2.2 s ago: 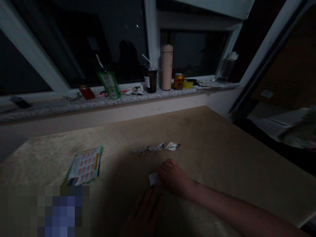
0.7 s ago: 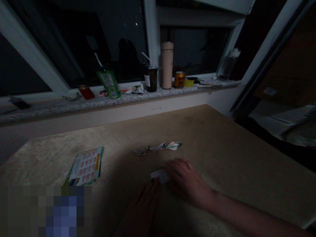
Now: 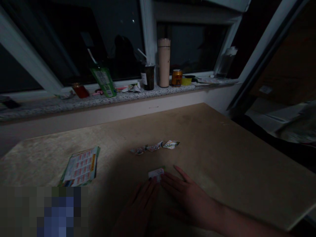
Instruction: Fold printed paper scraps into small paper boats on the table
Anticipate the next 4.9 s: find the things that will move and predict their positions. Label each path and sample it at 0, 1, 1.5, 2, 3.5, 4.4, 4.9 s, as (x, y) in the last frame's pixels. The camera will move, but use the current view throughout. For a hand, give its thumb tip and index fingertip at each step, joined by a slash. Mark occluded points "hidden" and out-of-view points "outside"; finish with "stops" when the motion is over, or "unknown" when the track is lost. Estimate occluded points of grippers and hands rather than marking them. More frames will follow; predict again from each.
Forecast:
left hand: (160, 224)/(160, 186) (153, 216)/(162, 193) (153, 213)/(160, 190) (156, 213)/(164, 187) (153, 213)/(165, 188) (155, 215)/(165, 187) (150, 208)/(152, 183)
right hand: (169, 214)/(159, 183) (157, 224)/(156, 190) (161, 215)/(156, 187) (156, 217)/(154, 186) (160, 216)/(158, 188) (159, 222)/(157, 191) (162, 228)/(158, 193)

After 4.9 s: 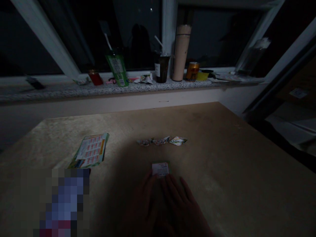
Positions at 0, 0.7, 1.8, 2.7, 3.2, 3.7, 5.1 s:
folded printed paper scrap: (160, 170) (162, 172) (166, 180) (163, 177) stops
left hand: (150, 198)/(154, 175) (153, 179)/(157, 170) (161, 201)/(167, 177) (151, 215)/(169, 190) (154, 215)/(169, 191) (154, 214)/(168, 189) (155, 224)/(167, 197)
right hand: (159, 218)/(159, 185) (159, 222)/(158, 184) (173, 203)/(167, 198) (169, 180)/(171, 184) (169, 179)/(168, 176) stops

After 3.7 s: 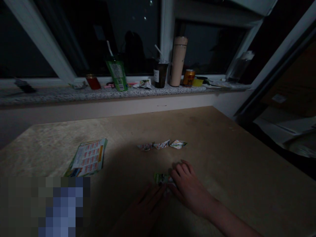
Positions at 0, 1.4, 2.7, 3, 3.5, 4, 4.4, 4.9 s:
left hand: (158, 222)/(172, 194) (160, 232)/(171, 202) (157, 225)/(173, 197) (161, 228)/(173, 197) (163, 235)/(172, 196) outside/(173, 197) unknown
right hand: (171, 184)/(171, 179) (170, 184)/(170, 179) (171, 184)/(171, 180) (172, 181)/(171, 180) (176, 185)/(170, 181) (180, 212)/(169, 195) (179, 210)/(169, 194) (181, 208)/(173, 192)

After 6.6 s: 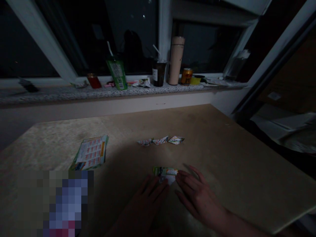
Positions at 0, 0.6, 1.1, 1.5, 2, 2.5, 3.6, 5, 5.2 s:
folded printed paper scrap: (166, 174) (164, 174) (170, 180) (165, 181) (164, 178) stops
left hand: (167, 230)/(172, 188) (164, 225)/(172, 188) (161, 214)/(168, 186) (158, 200)/(163, 178) (155, 192)/(164, 186) (161, 191)/(163, 184) (158, 183)/(163, 182) (167, 213)/(170, 184) (169, 214)/(168, 182)
right hand: (180, 191)/(172, 181) (179, 192)/(164, 179) (180, 203)/(169, 185) (178, 196)/(168, 188) (171, 191)/(170, 189) (169, 193)/(167, 186) (167, 180)/(170, 179) (166, 177)/(168, 177) (166, 177)/(168, 177)

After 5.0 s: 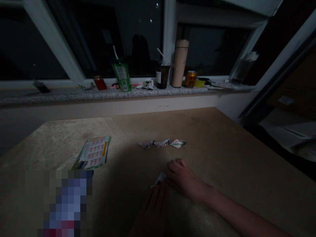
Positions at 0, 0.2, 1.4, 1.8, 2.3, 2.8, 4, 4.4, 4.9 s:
left hand: (166, 219)/(170, 189) (167, 221)/(167, 186) (173, 228)/(168, 186) (173, 231)/(168, 187) (173, 228)/(167, 186) (170, 223)/(168, 187) outside/(160, 190) (159, 198)/(160, 180) (155, 188)/(161, 175)
right hand: (166, 181)/(168, 181) (166, 181)/(168, 181) (179, 197)/(172, 186) (182, 193)/(174, 188) (178, 207)/(165, 187) (178, 208)/(164, 187) (177, 207)/(165, 189) (178, 205)/(165, 189) (180, 202)/(168, 189)

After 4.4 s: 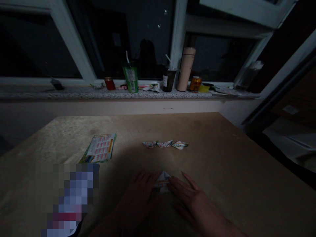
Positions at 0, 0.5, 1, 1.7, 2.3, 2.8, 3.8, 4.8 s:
left hand: (160, 195)/(161, 179) (157, 186)/(163, 174) (156, 187)/(163, 173) (155, 185)/(161, 172) (153, 181)/(159, 177) (151, 184)/(163, 182) (167, 223)/(173, 184) (169, 227)/(177, 189)
right hand: (179, 204)/(166, 187) (180, 201)/(169, 188) (173, 185)/(167, 170) (173, 185)/(166, 172) (176, 180)/(173, 179) (177, 183)/(173, 182) (176, 188)/(174, 185) (175, 184)/(176, 179)

